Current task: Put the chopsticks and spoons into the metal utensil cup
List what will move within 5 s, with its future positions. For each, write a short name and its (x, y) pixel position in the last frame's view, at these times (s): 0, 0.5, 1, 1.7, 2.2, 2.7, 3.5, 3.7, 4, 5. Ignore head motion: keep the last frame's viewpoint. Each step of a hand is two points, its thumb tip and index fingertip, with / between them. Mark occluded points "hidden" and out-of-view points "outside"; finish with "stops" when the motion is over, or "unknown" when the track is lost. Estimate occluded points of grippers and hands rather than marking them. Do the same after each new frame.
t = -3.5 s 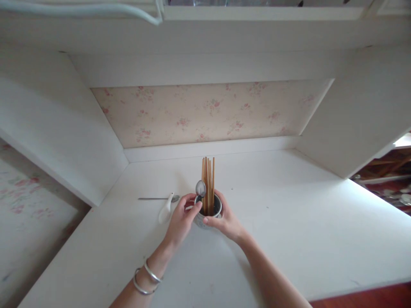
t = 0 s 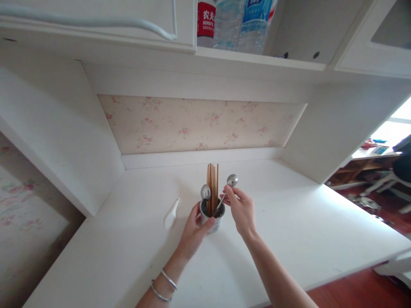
perforated metal utensil cup: (213, 218) (213, 218) (213, 218) (216, 218) (217, 218) (218, 218) (217, 220) (218, 220) (218, 221) (238, 180)
bunch of wooden chopsticks: (213, 190) (213, 190) (213, 190) (213, 190) (213, 190) (213, 190) (213, 190) (213, 190) (213, 190) (247, 158)
long metal spoon: (205, 195) (205, 195) (205, 195) (205, 195) (205, 195) (205, 195) (205, 195) (205, 195) (205, 195) (238, 163)
long metal spoon: (225, 193) (222, 195) (222, 193) (224, 191) (224, 191) (224, 191) (224, 191) (224, 191) (224, 191) (253, 166)
white ceramic soup spoon: (171, 216) (171, 216) (171, 216) (171, 216) (171, 216) (176, 217) (210, 191) (215, 196) (213, 209) (242, 173)
left hand: (214, 218)/(208, 200) (214, 218)/(208, 200) (215, 218)/(209, 200) (216, 217)/(211, 200) (178, 202)/(188, 202) (174, 207)/(176, 211) (213, 194)/(211, 198) (214, 199)/(212, 203) (211, 204)/(209, 208) (190, 217)/(181, 228)
right hand: (227, 187)/(223, 190) (220, 196)/(219, 199) (218, 196)/(221, 195) (216, 218)/(217, 194) (218, 217)/(216, 197) (218, 217)/(217, 196) (217, 217)/(217, 196) (218, 217)/(217, 195) (217, 218)/(217, 196) (232, 181)/(241, 173)

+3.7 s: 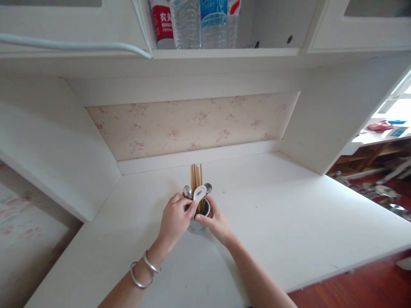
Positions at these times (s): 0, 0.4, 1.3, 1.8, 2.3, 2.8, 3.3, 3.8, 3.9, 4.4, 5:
perforated metal utensil cup: (198, 220) (197, 221) (228, 178) (241, 176) stops
bunch of wooden chopsticks: (196, 180) (196, 180) (235, 155) (250, 154) stops
long metal spoon: (187, 192) (187, 192) (226, 161) (240, 160) stops
long metal spoon: (208, 189) (208, 189) (242, 163) (257, 162) stops
white ceramic soup spoon: (198, 196) (197, 209) (231, 171) (245, 169) stops
left hand: (195, 200)/(195, 203) (193, 205)/(192, 209) (175, 219)/(167, 229) (176, 218)/(168, 228) (175, 217)/(167, 228) (175, 217)/(163, 228) stops
right hand: (197, 217)/(200, 195) (196, 218)/(199, 196) (220, 179)/(230, 171) (234, 177)/(241, 170) (236, 179)/(253, 165) (229, 181)/(233, 189) (185, 210)/(197, 219) stops

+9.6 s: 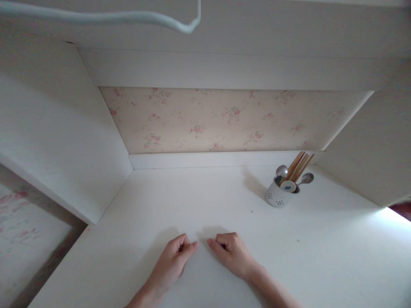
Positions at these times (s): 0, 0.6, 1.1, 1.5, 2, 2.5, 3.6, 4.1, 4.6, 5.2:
perforated metal utensil cup: (279, 193) (279, 193) (263, 221) (239, 262) (224, 280) (210, 287) outside outside outside (237, 290)
bunch of wooden chopsticks: (297, 168) (297, 168) (258, 186) (211, 208) (179, 235) (183, 251) (174, 263) (163, 246) (146, 217) (137, 194)
long metal spoon: (281, 173) (281, 173) (250, 197) (210, 228) (181, 256) (172, 251) hidden hidden hidden hidden
long metal spoon: (305, 180) (305, 180) (268, 193) (226, 208) (192, 226) (181, 230) hidden hidden hidden hidden
white ceramic soup spoon: (288, 186) (288, 186) (263, 207) (232, 234) (201, 247) (176, 238) (163, 234) (147, 207) (168, 193) (184, 182)
left hand: (198, 241)/(185, 253) (195, 239)/(183, 253) (193, 235)/(183, 248) (182, 213)/(185, 203) (171, 215)/(177, 207) (169, 217)/(173, 216) (157, 218)/(159, 225) (146, 191)/(148, 202) (179, 176)/(174, 180) (191, 175)/(187, 178)
right hand: (209, 240)/(224, 254) (272, 202)/(293, 205) unknown

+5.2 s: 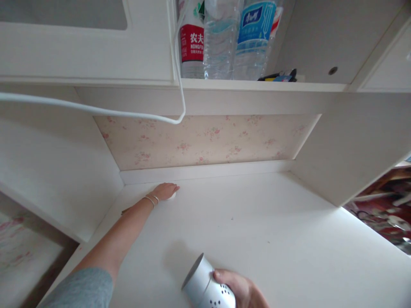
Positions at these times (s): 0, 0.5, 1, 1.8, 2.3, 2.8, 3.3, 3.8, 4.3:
perforated metal utensil cup: (209, 287) (207, 289) (207, 292) (205, 293) (201, 243) (186, 188) (180, 182) stops
bunch of wooden chopsticks: (128, 210) (145, 213) (148, 214) (154, 215) (149, 213) stops
white ceramic soup spoon: (172, 196) (163, 194) (153, 191) stops
left hand: (178, 189)/(176, 192) (163, 179)/(160, 176) unknown
right hand: (216, 269)/(200, 290) (215, 272)/(199, 291) (213, 274)/(195, 291) (213, 284)/(193, 282) (205, 246)/(198, 234) (178, 192)/(189, 184) (174, 188)/(183, 177) (188, 225)/(192, 215) (198, 257)/(196, 257)

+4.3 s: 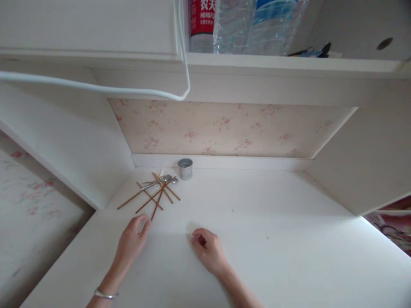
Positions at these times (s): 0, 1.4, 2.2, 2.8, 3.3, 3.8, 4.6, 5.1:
bunch of wooden chopsticks: (154, 194) (154, 194) (160, 197) (156, 209) (148, 234) (148, 234) (145, 234) (143, 235)
long metal spoon: (159, 181) (159, 181) (170, 181) (167, 189) (160, 211) (152, 211) (139, 228) (139, 228)
long metal spoon: (168, 182) (168, 182) (174, 181) (172, 189) (167, 210) (165, 209) (151, 219) (151, 219)
white ceramic soup spoon: (159, 175) (159, 175) (160, 177) (160, 178) (153, 196) (153, 193) (151, 198) (151, 198)
left hand: (150, 221)/(148, 218) (180, 246)/(182, 247) (174, 185)/(171, 176) (170, 192)/(170, 185) (162, 214)/(164, 203) (160, 212)/(159, 197) unknown
right hand: (194, 239)/(193, 239) (186, 250)/(185, 252) (185, 254)/(183, 258) stops

